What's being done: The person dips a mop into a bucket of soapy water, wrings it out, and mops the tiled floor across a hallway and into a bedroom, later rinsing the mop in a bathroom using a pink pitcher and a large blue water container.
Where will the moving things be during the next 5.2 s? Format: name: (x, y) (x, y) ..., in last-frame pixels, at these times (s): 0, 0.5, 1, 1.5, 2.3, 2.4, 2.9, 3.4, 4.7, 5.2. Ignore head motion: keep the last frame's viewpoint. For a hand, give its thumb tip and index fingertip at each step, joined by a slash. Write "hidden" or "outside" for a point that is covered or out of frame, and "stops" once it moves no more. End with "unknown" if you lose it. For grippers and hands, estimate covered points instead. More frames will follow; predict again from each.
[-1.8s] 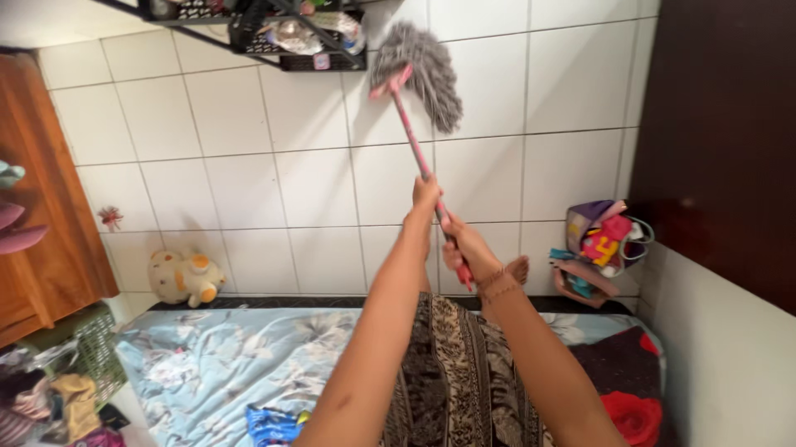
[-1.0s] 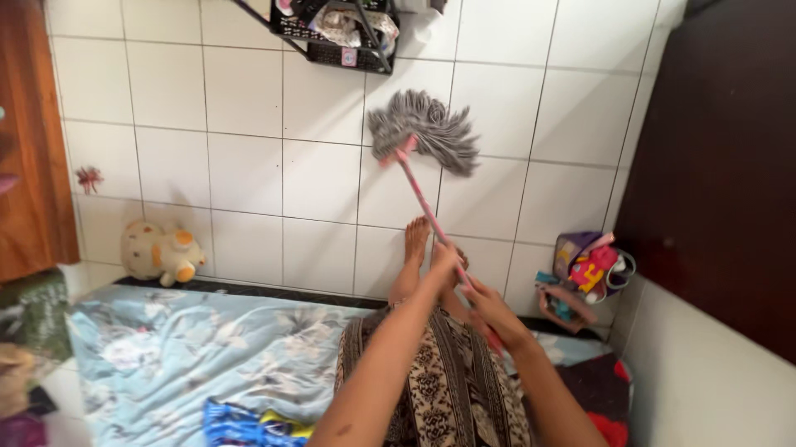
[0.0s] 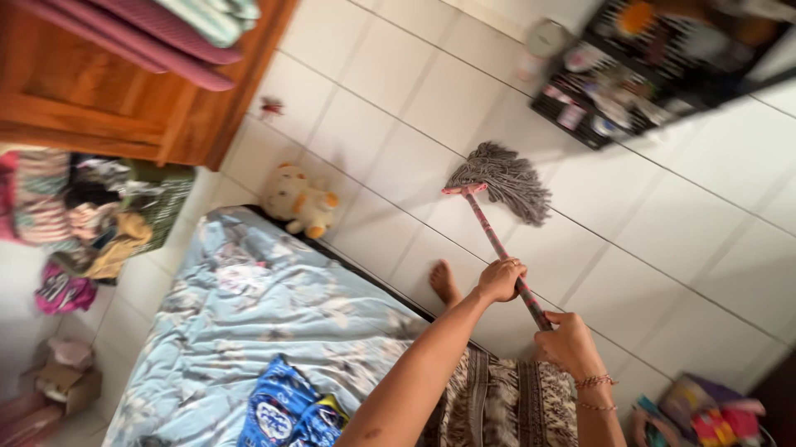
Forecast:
grey string mop with pink handle: (483, 221) (358, 153) (280, 104) (242, 74) (364, 88) (339, 67) outside (421, 31) (267, 66) (272, 68)
left hand: (521, 283)/(521, 277) (406, 202)/(408, 195) (323, 166)/(326, 135) (278, 134)/(284, 112) (376, 155)/(375, 154) (357, 133)/(355, 133) (321, 33)/(318, 23) (410, 110)/(415, 106) (224, 122)/(228, 115) (192, 72)/(200, 71)
right hand: (538, 333)/(539, 320) (421, 218)/(421, 211) (334, 159)/(338, 155) (254, 125)/(263, 129) (320, 165)/(332, 161) (303, 147)/(316, 142) (287, 29)/(293, 34) (361, 92)/(361, 89) (274, 109)/(266, 110) (278, 106)/(270, 108)

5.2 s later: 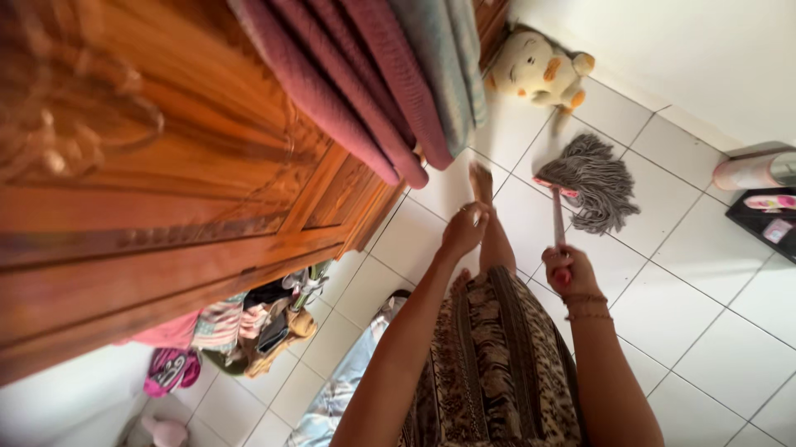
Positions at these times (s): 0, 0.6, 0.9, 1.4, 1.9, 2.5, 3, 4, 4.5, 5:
grey string mop with pink handle: (557, 205) (482, 195) (499, 240) (596, 297) (406, 281) (227, 388) (122, 407) outside (157, 442) outside
left hand: (486, 212)/(486, 208) (490, 255)/(492, 240) (539, 299)/(543, 277) (657, 357)/(649, 346) (467, 290)/(460, 289) (319, 304)/(314, 301) (201, 359)/(204, 364) (143, 427)/(152, 433) (188, 433)/(177, 430) (175, 445)/(173, 443)
right hand: (559, 243)/(556, 248) (508, 300)/(515, 271) (588, 340)/(579, 326) (713, 418)/(701, 388) (488, 337)/(478, 322) outside/(203, 445) outside outside outside/(181, 436) outside

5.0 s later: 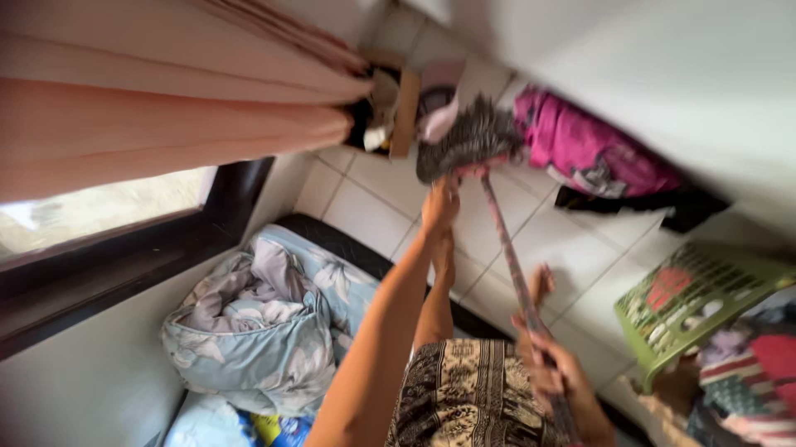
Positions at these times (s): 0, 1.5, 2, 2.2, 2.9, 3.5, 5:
grey string mop with pink handle: (498, 223) (472, 201) (440, 151) (438, 124) (499, 188) (539, 212) (556, 287)
magenta and black clothes bundle: (599, 159) (599, 159) (599, 159) (599, 159) (599, 159) (667, 183) outside
left hand: (453, 194)/(450, 182) (461, 210)/(463, 203) (460, 196)/(454, 185) (463, 167)/(455, 164) (550, 278)/(539, 277) (584, 315)/(572, 313) (548, 337)/(547, 338)
right hand: (536, 335)/(523, 321) (540, 300)/(516, 290) (461, 257)/(464, 238) (471, 216)/(472, 199) (648, 177)/(635, 210) (687, 207)/(692, 206) outside/(563, 427)

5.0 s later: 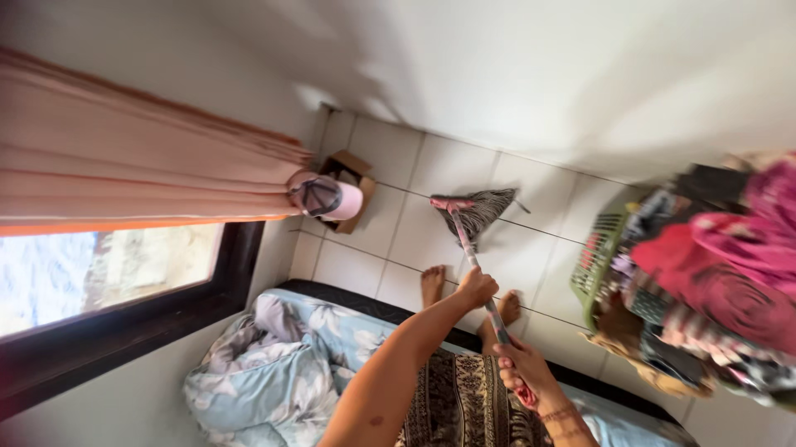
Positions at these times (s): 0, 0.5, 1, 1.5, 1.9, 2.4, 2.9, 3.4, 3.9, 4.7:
grey string mop with pink handle: (466, 245) (410, 191) (399, 181) (430, 175) (577, 243) (426, 227) (545, 306) (568, 255) (389, 284) (329, 259)
left hand: (487, 293)/(486, 295) (476, 263)/(468, 258) (429, 217)/(426, 207) (451, 225)/(447, 201) (564, 293)/(579, 284) (449, 275)/(450, 254) (541, 367)/(558, 357) (561, 312)/(570, 298) (428, 322)/(422, 302) (373, 289)/(364, 281)
right hand: (504, 346)/(495, 339) (483, 326)/(491, 295) (429, 256)/(434, 239) (465, 259)/(463, 250) (561, 325)/(559, 332) (478, 312)/(480, 302) (552, 427)/(551, 422) (559, 372)/(563, 361) (463, 359)/(458, 347) (384, 322)/(382, 309)

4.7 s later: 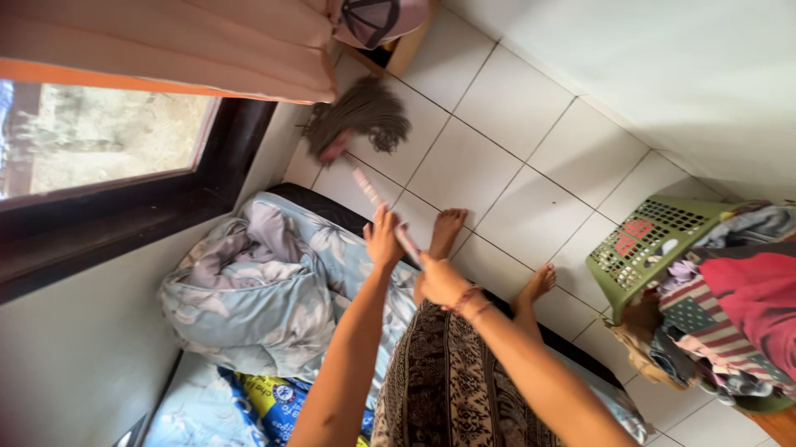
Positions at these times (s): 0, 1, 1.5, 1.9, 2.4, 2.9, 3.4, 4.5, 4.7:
grey string mop with pink handle: (364, 184) (537, 254) (440, 259) (553, 346) (638, 266) (569, 371) (653, 420) (659, 429) outside
left hand: (405, 228)/(396, 216) (568, 292)/(575, 280) (461, 284)/(461, 270) (552, 410)/(558, 389) (587, 284)/(584, 257) (569, 393)/(577, 371) outside/(640, 442) (624, 429)/(620, 431) outside
right hand: (426, 278)/(422, 260) (645, 388)/(637, 361) (508, 367)/(506, 346) outside (598, 354)/(599, 359) outside outside outside outside

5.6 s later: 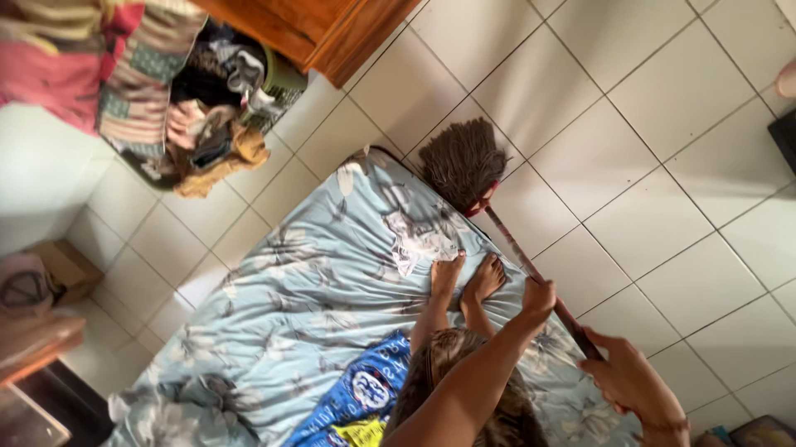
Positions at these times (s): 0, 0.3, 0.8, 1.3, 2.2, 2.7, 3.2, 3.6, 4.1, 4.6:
grey string mop with pink handle: (504, 231) (469, 212) (469, 174) (612, 317) (530, 106) (608, 128) (654, 97) (705, 275) (695, 123) (781, 214)
left hand: (559, 296)/(555, 269) (522, 257)/(520, 235) (487, 224)/(485, 202) (643, 381)/(656, 366) (584, 182)/(573, 175) (607, 190)/(586, 188) (642, 134)/(613, 152) (731, 333)/(719, 328) (655, 166)/(638, 166) (768, 293)/(757, 295)
right hand: (581, 365)/(579, 331) (530, 339)/(529, 307) (527, 281)/(518, 279) outside (617, 208)/(613, 222) (670, 224)/(672, 246) (685, 230)/(693, 200) outside/(781, 407) (724, 229)/(712, 220) outside

